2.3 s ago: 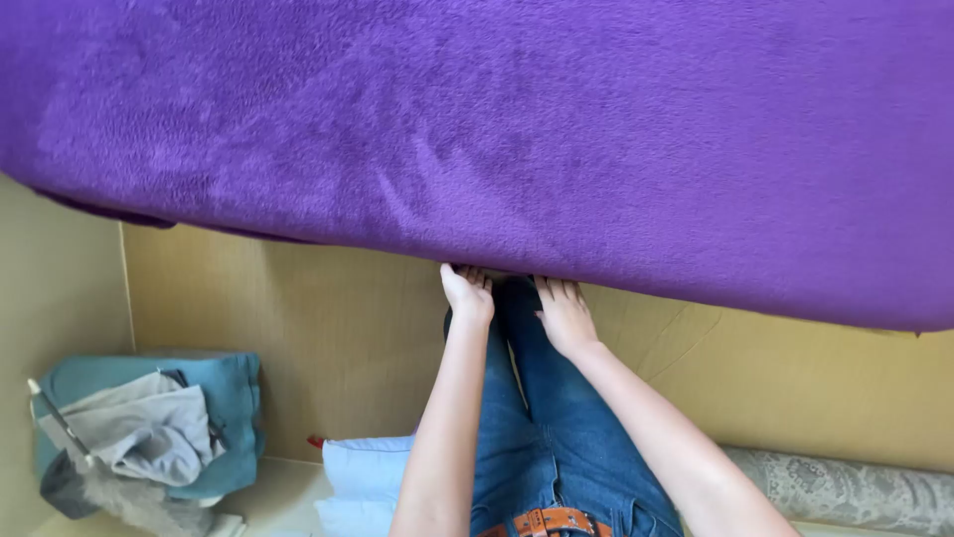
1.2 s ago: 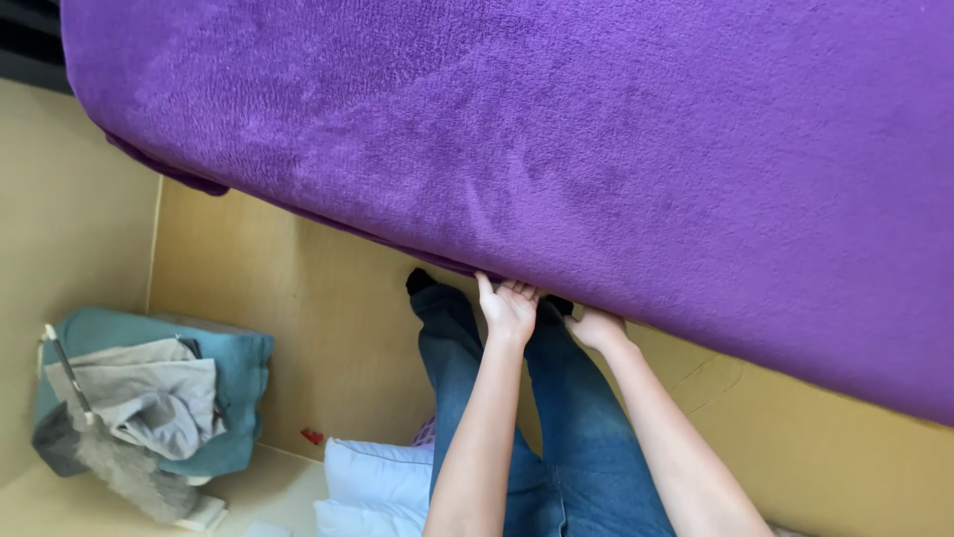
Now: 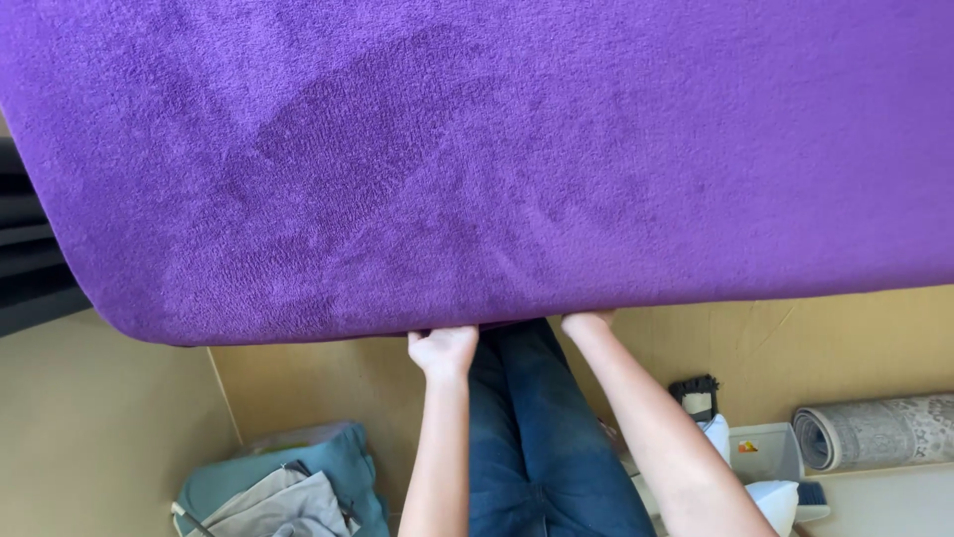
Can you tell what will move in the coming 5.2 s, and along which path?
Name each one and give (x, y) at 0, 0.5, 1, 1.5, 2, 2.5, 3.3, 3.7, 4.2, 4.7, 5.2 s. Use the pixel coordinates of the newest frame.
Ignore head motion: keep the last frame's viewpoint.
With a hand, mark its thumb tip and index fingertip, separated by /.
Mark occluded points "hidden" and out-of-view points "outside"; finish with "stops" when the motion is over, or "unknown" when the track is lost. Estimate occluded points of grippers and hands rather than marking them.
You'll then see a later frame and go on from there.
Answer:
purple fleece blanket: (484, 157) (491, 156) (493, 161) (491, 170) (497, 165) (487, 162) (487, 164) (491, 158) (447, 160) (437, 148) (420, 138)
left hand: (411, 315)/(438, 282) (414, 314)/(431, 295) (488, 324)/(482, 311) (467, 318)/(466, 318) (513, 365)/(511, 314) (513, 307)/(502, 286) (519, 329)/(519, 289) (519, 319)/(520, 295) (423, 351)/(434, 312) (427, 356)/(435, 315) (436, 358)/(432, 313)
right hand: (581, 300)/(589, 265) (559, 295)/(576, 259) (581, 336)/(595, 300) (562, 356)/(556, 326) (542, 338)/(530, 302) (533, 321)/(528, 296) (544, 319)/(533, 278) (549, 325)/(544, 296) (471, 349)/(473, 309) (477, 329)/(497, 302) (494, 338)/(493, 303)

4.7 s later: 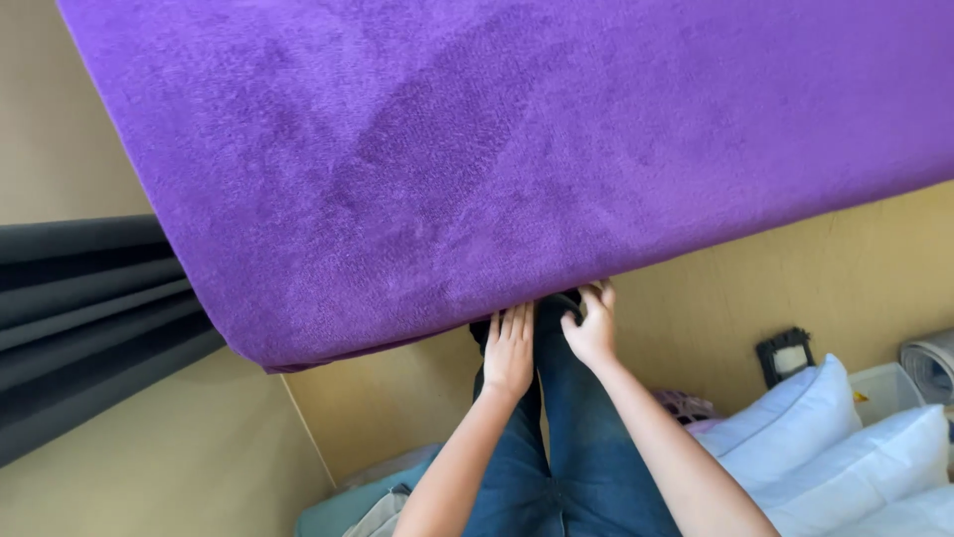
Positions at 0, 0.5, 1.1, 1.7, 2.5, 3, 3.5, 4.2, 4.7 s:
purple fleece blanket: (499, 146) (482, 139) (503, 159) (521, 175) (519, 151) (512, 153) (515, 159) (508, 169) (478, 193)
left hand: (526, 346)/(527, 303) (535, 347)/(523, 303) (559, 309)/(540, 280) (574, 342)/(544, 318) (475, 326)/(465, 324) (488, 316)/(463, 310) (481, 315)/(473, 303) (488, 323)/(474, 297) (430, 361)/(421, 319)
right hand: (567, 313)/(582, 282) (589, 316)/(580, 282) (566, 288)/(566, 257) (579, 286)/(575, 273) (570, 313)/(558, 293) (551, 326)/(541, 289) (532, 318)/(528, 287) (512, 343)/(512, 308) (457, 339)/(443, 311)

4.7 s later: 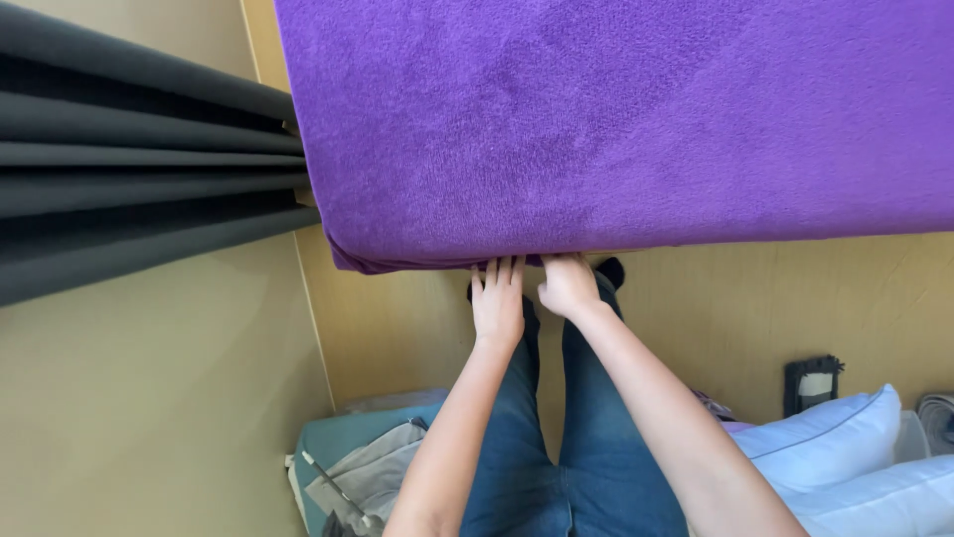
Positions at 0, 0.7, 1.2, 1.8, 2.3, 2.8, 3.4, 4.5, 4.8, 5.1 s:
purple fleece blanket: (619, 127) (645, 105) (633, 101) (606, 119) (588, 115) (604, 113) (601, 96) (595, 130) (603, 134) (603, 138)
left hand: (512, 297)/(518, 249) (519, 271)/(513, 259) (499, 304)/(492, 258) (483, 281)/(479, 252) (352, 290)/(312, 272) (386, 292)/(383, 280) (443, 279)/(446, 281) (473, 267)/(508, 258) (476, 268)/(497, 269) (466, 281)/(480, 275)
right hand: (550, 279)/(539, 247) (570, 292)/(560, 253) (560, 292)/(547, 261) (530, 286)/(542, 257) (497, 306)/(537, 296) (484, 271)/(487, 266) (516, 264)/(528, 264) (529, 280)/(510, 276) (573, 270)/(559, 269) (575, 263)/(579, 266)

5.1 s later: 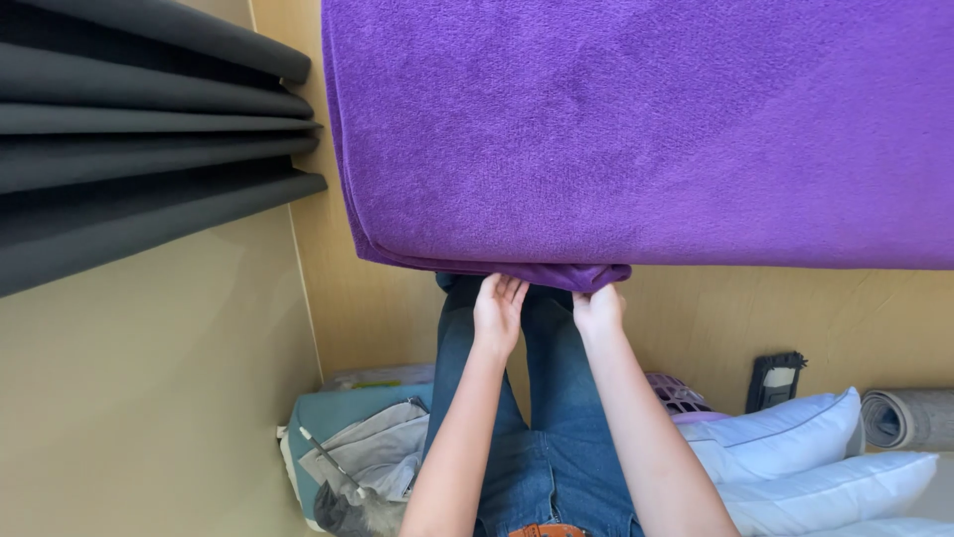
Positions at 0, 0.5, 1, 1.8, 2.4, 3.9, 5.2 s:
purple fleece blanket: (641, 134) (647, 129) (658, 127) (642, 118) (671, 114) (669, 104) (660, 82)
left hand: (494, 273)/(506, 267) (456, 244)/(486, 216) (452, 248)/(484, 217) (533, 276)/(536, 261) (520, 236)/(520, 231) (599, 270)/(596, 257) (435, 263)/(441, 245)
right hand: (602, 261)/(602, 262) (609, 233)/(605, 249) (565, 304)/(593, 272) (583, 264)/(577, 234) (607, 286)/(610, 252) (588, 271)/(585, 244) (599, 287)/(602, 262)

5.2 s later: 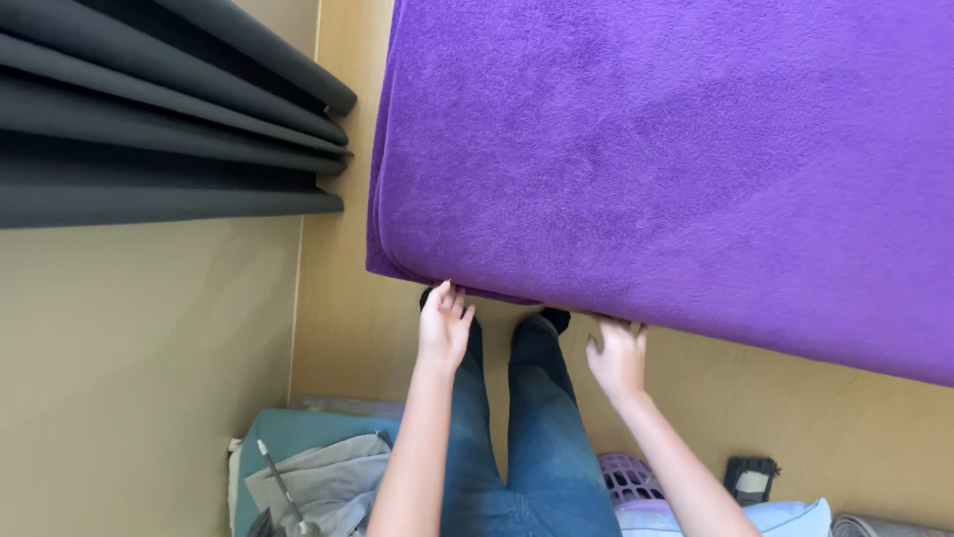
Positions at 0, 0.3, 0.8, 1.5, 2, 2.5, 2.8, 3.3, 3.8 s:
purple fleece blanket: (671, 167) (660, 163) (656, 159) (640, 171) (634, 174) (641, 167) (654, 174) (656, 194) (677, 197)
left hand: (443, 287)/(451, 273) (414, 262)/(451, 252) (413, 260)/(438, 241) (379, 259)/(382, 263) (380, 252)/(383, 250) (458, 318)/(460, 281) (461, 319)/(466, 280) (465, 302)/(469, 270) (541, 335)/(532, 296)
right hand: (593, 340)/(598, 317) (554, 336)/(572, 304) (557, 335)/(574, 303) (516, 297)/(506, 296) (526, 295)/(523, 286) (516, 331)/(522, 295) (522, 321)/(523, 301) (544, 325)/(539, 309) (613, 345)/(615, 313)

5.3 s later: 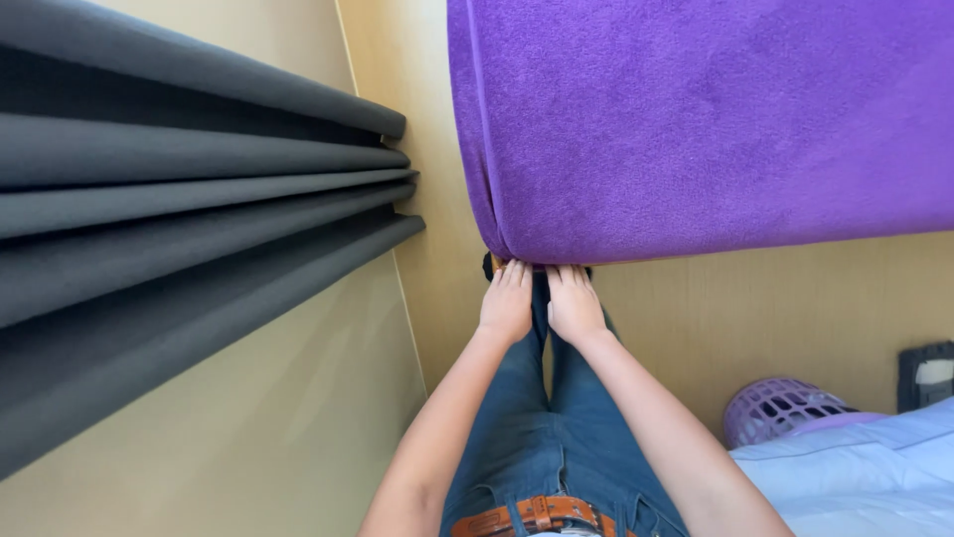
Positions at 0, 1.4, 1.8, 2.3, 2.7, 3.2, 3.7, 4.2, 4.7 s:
purple fleece blanket: (701, 127) (771, 58) (779, 30) (696, 72) (669, 97) (686, 100) (691, 63) (681, 66) (684, 69)
left hand: (524, 300)/(526, 261) (537, 292)/(540, 256) (531, 288)/(534, 261) (465, 249)/(498, 223) (496, 246)/(512, 230) (498, 244)/(512, 234) (465, 237)/(493, 217) (445, 174)/(482, 135) (488, 161)/(508, 139)
right hand: (556, 297)/(548, 259) (557, 285)/(553, 267) (554, 289)/(557, 267) (474, 264)/(508, 229) (476, 251)/(511, 229) (481, 252)/(507, 233) (474, 245)/(497, 215) (446, 210)/(493, 175) (461, 167)/(502, 156)

